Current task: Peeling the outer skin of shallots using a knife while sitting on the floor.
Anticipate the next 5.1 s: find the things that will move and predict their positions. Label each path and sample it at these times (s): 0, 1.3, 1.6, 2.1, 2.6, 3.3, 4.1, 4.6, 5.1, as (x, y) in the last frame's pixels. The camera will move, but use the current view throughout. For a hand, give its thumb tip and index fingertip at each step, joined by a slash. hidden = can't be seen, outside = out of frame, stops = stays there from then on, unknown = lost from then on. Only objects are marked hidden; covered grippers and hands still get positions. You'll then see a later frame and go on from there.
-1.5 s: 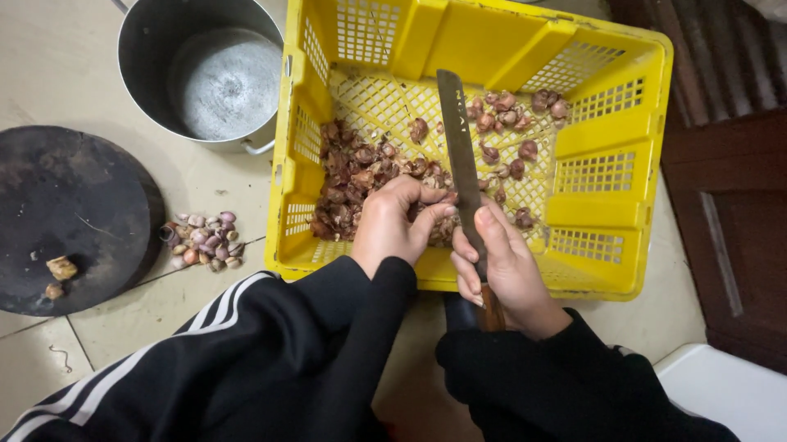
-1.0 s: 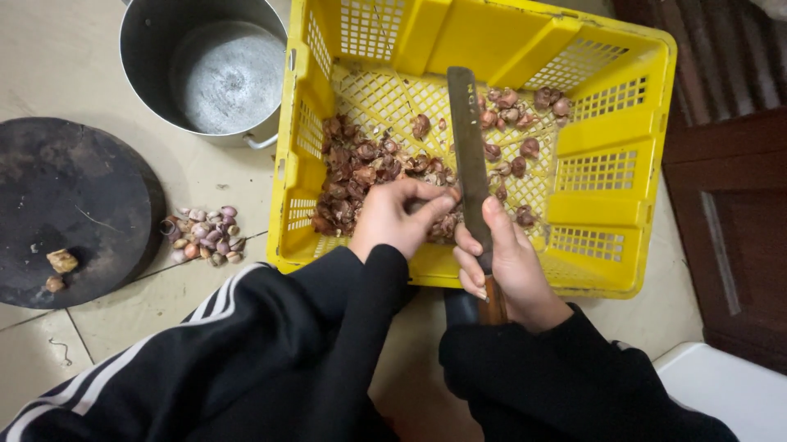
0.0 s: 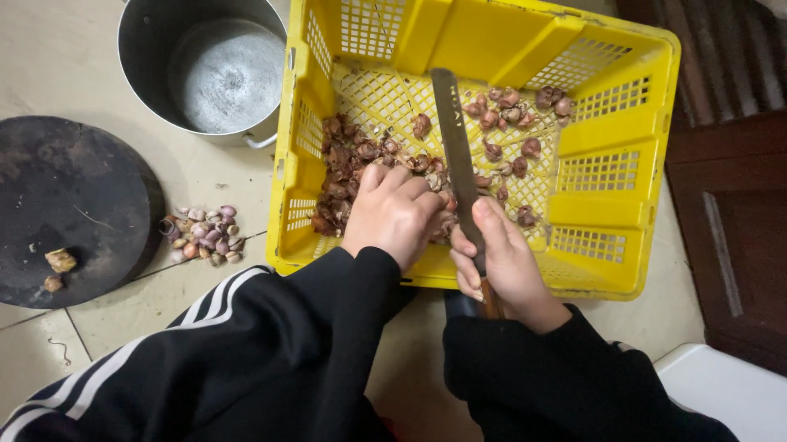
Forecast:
long knife with wooden handle: (466, 194) (440, 203) (443, 201) (481, 194) (460, 195) (450, 205) (449, 206) (467, 205) (454, 208)
small shallot: (441, 200) (427, 193) (430, 195) stops
left hand: (450, 203)/(435, 207) (429, 203)/(431, 197) (431, 204)/(429, 201) (424, 203)/(431, 203) (424, 202)/(433, 199) (431, 207)/(426, 185) (433, 210)/(430, 197) (430, 208)/(419, 189) (430, 210)/(424, 191)
right hand: (488, 200)/(464, 213) (450, 236)/(449, 189) (454, 229)/(450, 190) (506, 179)/(456, 209) (486, 195)/(466, 260) (465, 215)/(442, 188) (465, 216)/(445, 193) (487, 202)/(469, 259) (475, 217)/(457, 254)

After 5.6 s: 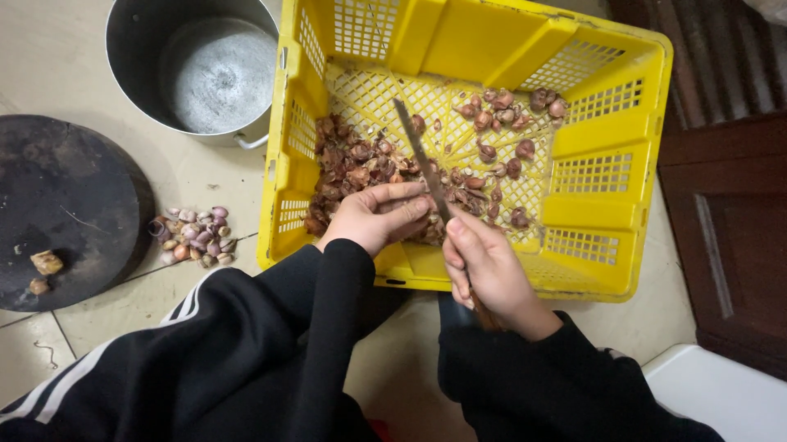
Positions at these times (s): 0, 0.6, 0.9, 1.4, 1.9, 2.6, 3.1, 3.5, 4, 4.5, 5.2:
long knife with wooden handle: (443, 209) (447, 206) (433, 205) (454, 202) (454, 205) (449, 206) (458, 203) (450, 206) (452, 204) (441, 206) (449, 207)
small shallot: (425, 196) (422, 193) (423, 193) (433, 217) (427, 198) (424, 198) (427, 195) (427, 199) (428, 202) (421, 200) (410, 200)
left hand: (428, 206)/(420, 188) (420, 203)/(411, 185) (422, 204)/(412, 185) (431, 229)/(429, 201) (422, 205)/(418, 194) (401, 189)/(414, 187) (427, 204)/(418, 187) (428, 212)/(418, 191) (428, 208)/(427, 193) (421, 203)/(422, 193) (403, 201)/(405, 195)
right hand: (457, 219)/(433, 211) (459, 219)/(449, 189) (448, 231)/(441, 195) (467, 198)/(442, 237) (473, 214)/(441, 216) (474, 206)/(461, 269) (484, 202)/(467, 266) (474, 209)/(462, 271) (478, 206)/(464, 267) (468, 218)/(445, 262) (480, 207)/(465, 272)

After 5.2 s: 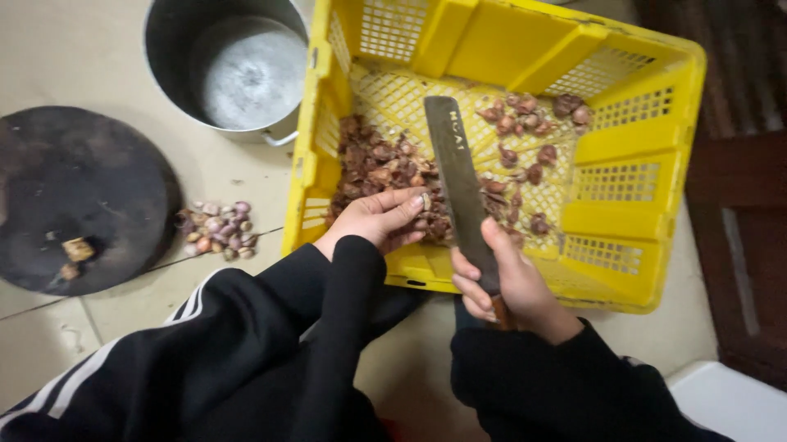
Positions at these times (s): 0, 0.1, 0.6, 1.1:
long knife with wooden handle: (466, 211) (467, 212) (432, 214) (439, 205)
right hand: (497, 213)/(478, 277) (494, 217)/(479, 277) (454, 226)/(425, 203) (465, 212)/(449, 266)

